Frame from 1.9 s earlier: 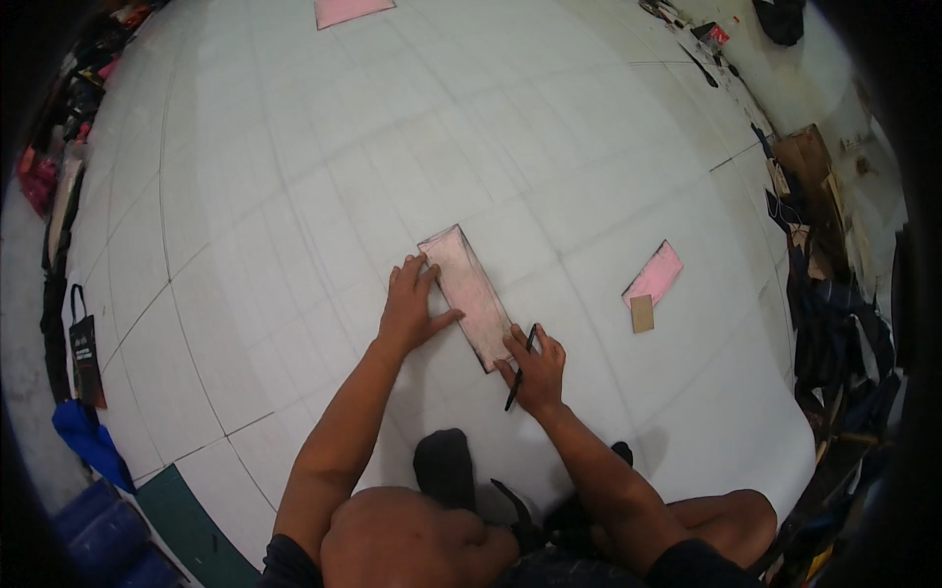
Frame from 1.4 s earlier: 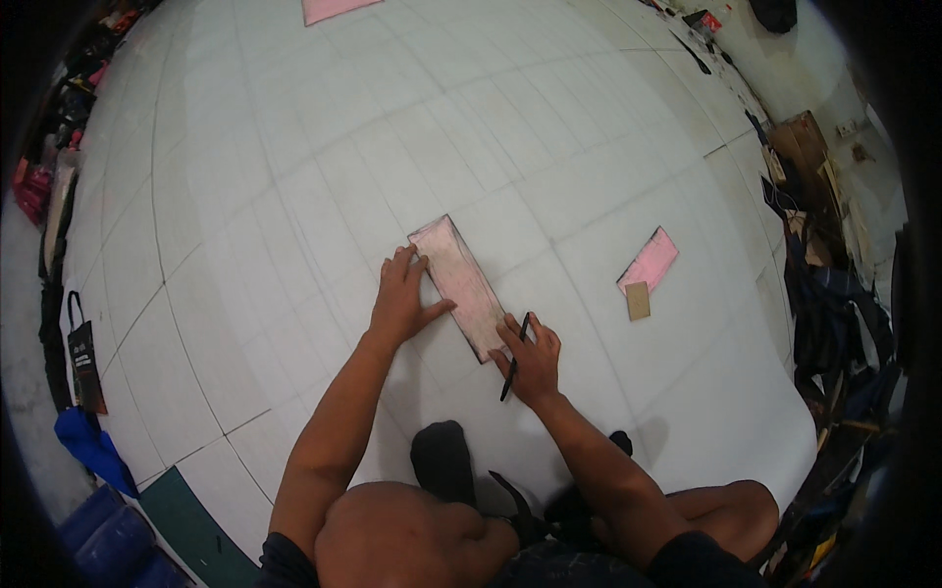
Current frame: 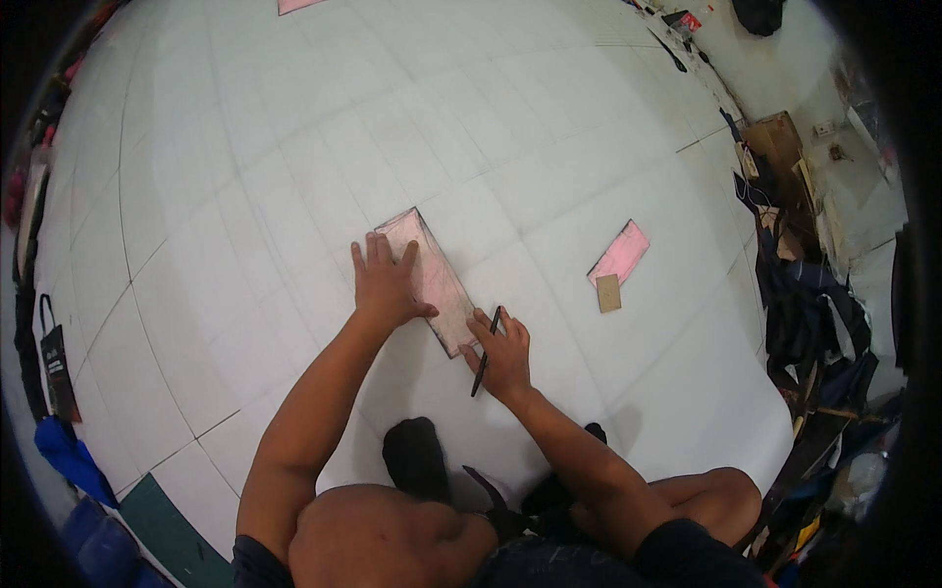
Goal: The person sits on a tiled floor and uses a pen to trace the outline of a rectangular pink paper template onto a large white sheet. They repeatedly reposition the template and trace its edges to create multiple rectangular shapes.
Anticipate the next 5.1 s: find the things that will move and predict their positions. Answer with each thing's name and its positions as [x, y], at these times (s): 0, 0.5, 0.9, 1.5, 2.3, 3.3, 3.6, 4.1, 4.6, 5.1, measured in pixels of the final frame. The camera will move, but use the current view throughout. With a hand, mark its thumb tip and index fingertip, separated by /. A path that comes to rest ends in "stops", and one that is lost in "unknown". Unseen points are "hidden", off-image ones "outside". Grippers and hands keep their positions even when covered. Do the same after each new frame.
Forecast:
black pen: [486, 351] [487, 243] [453, 207] [500, 327] [440, 230] [498, 352] [488, 357] [525, 337] [456, 386] [617, 276]
left hand: [428, 316]/[398, 244] [440, 320]/[417, 238] stops
right hand: [466, 348]/[471, 321] [461, 227]/[465, 209] [431, 209]/[432, 202] [488, 320]/[481, 307] [438, 252]/[455, 250] [476, 356]/[476, 348] [466, 359]/[466, 353] [502, 338]/[502, 334] [450, 381]/[448, 366] [589, 276]/[584, 274]

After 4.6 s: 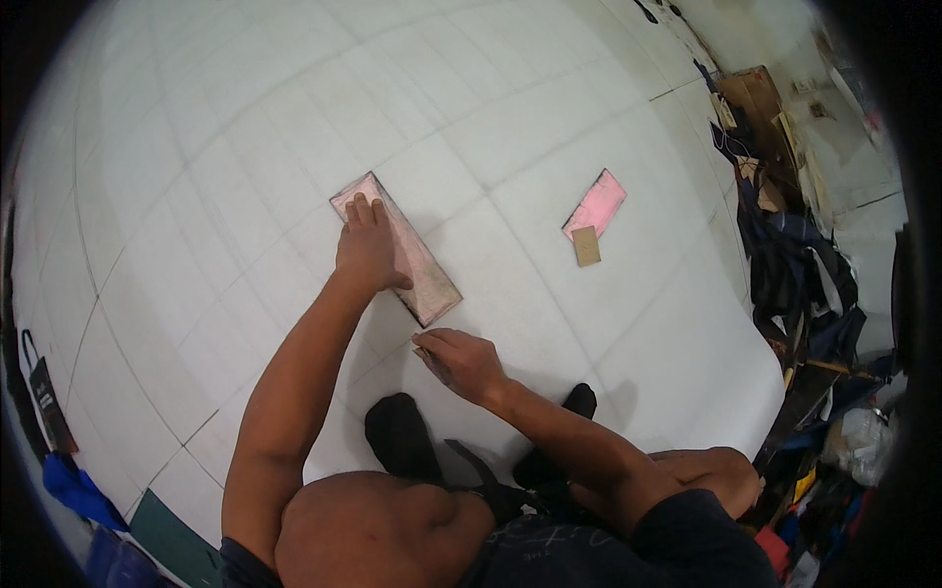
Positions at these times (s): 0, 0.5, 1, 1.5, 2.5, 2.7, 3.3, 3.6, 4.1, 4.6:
long pale pink paper template: [397, 248] [399, 248] [439, 211] [440, 215] [428, 231] [422, 232] [425, 227] stops
black pen: [433, 357] [595, 229] [462, 258] [577, 150] [461, 251] [457, 249] [474, 247] [483, 246] stops
left hand: [404, 287]/[371, 202] [403, 292]/[386, 226] [404, 264]/[382, 222] [395, 273]/[374, 231] [431, 260]/[394, 201] [428, 260]/[388, 199] [427, 259]/[387, 197] [438, 268]/[387, 195] [439, 273]/[388, 193] [440, 274]/[403, 191]
right hand: [426, 352]/[422, 337] [565, 230]/[559, 229] [443, 262]/[442, 241] [553, 157]/[554, 145] [450, 270]/[436, 240] [445, 266]/[432, 237] unknown

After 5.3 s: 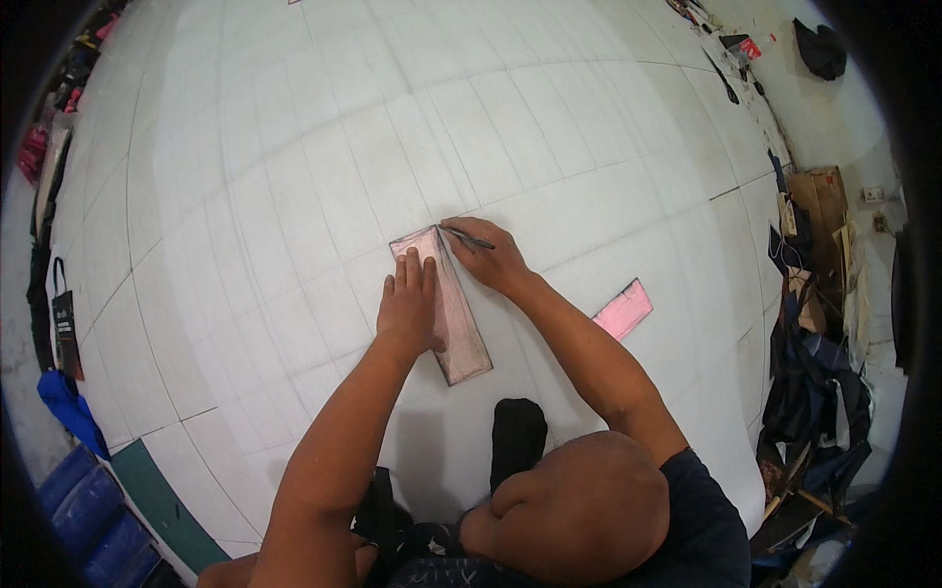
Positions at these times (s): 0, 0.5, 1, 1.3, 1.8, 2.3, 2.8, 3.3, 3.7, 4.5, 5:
long pale pink paper template: [443, 303] [444, 301] [444, 301] [442, 302] [443, 301] [443, 300] [443, 301] [442, 300] [438, 301] [470, 296] [484, 285]
black pen: [467, 237] [498, 366] [520, 353] [513, 359] [442, 222] [498, 390] [488, 388] [488, 389] [492, 388] [523, 351] [524, 345]
right hand: [450, 236]/[448, 222] [497, 353]/[485, 344] [503, 365]/[500, 355] [499, 368]/[498, 358] [443, 245]/[452, 240] [474, 394]/[473, 382] [472, 389]/[471, 376] [469, 392]/[467, 379] [473, 391]/[473, 378] [510, 352]/[514, 328] [512, 343]/[509, 322]

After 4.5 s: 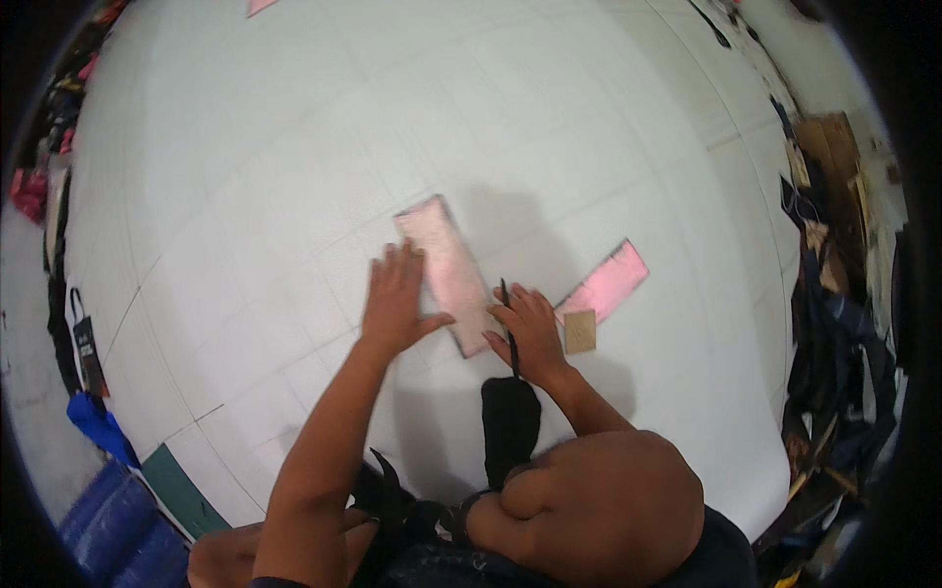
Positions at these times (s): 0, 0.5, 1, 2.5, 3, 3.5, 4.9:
long pale pink paper template: [450, 275] [465, 262] stops
black pen: [509, 328] [512, 321] [510, 318] [509, 318] [540, 336] [520, 350] [507, 221]
left hand: [450, 321]/[418, 251] [451, 286]/[424, 234] [448, 285]/[420, 230] [455, 305]/[431, 225] stops
right hand: [496, 329]/[497, 305] [499, 320]/[493, 298] [498, 316]/[489, 294] [495, 320]/[490, 297] [517, 330]/[518, 307] [495, 354]/[493, 343] [490, 220]/[487, 208]

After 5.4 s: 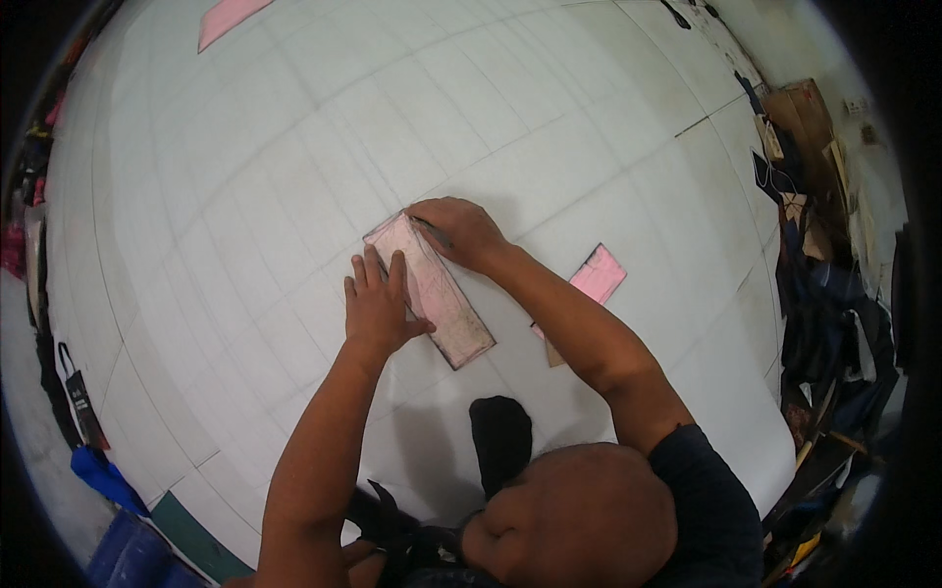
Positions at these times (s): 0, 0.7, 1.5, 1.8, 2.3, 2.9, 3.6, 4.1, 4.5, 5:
black pen: [431, 228] [420, 210] [517, 344] [513, 337] [412, 225] [441, 286] [488, 354] [493, 318] [482, 335] [527, 354]
right hand: [420, 229]/[413, 214] [413, 216]/[407, 204] [505, 353]/[498, 340] [500, 346]/[499, 338] [425, 256]/[432, 249] [426, 292]/[423, 280] [478, 347]/[476, 334] [469, 319]/[463, 307] [462, 332]/[459, 321] [506, 347]/[503, 332]

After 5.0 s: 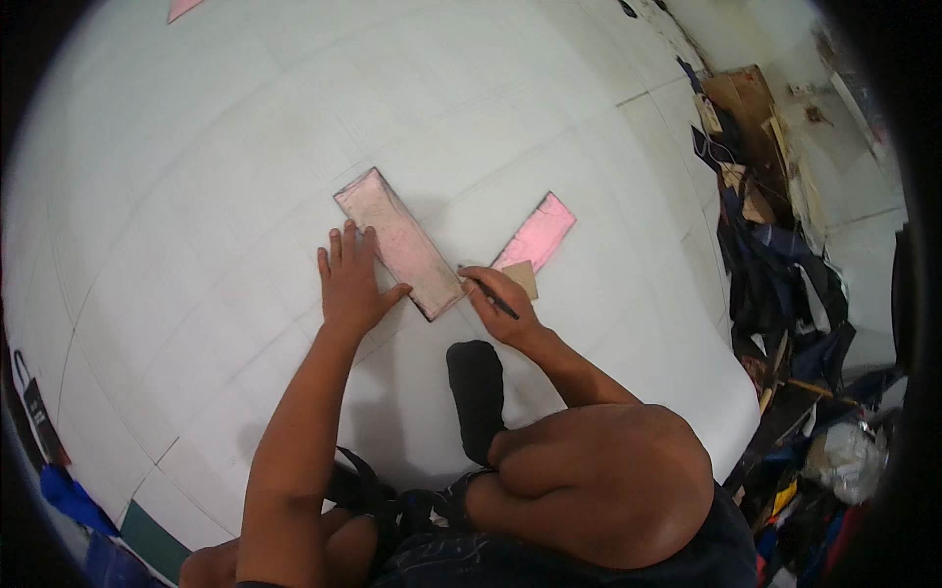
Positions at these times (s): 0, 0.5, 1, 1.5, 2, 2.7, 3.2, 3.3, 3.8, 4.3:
long pale pink paper template: [399, 244] [407, 245] [403, 242] [425, 228] [411, 216] stops
black pen: [490, 294] [440, 237] [437, 231] [471, 294] [461, 283] [463, 278] [472, 274] stops
left hand: [403, 289]/[365, 230] [415, 293]/[374, 232] [412, 290]/[369, 229] [440, 271]/[394, 215] [403, 233]/[368, 186] [401, 227]/[365, 181] [408, 241]/[363, 179] [410, 247]/[363, 178] [408, 251]/[381, 187] [415, 253]/[386, 185]
right hand: [469, 287]/[465, 274] [413, 245]/[413, 239] [417, 246]/[419, 243] [456, 297]/[454, 275] [447, 284]/[442, 263] [452, 276]/[445, 256] [455, 275]/[453, 250] [454, 278]/[451, 253] stops

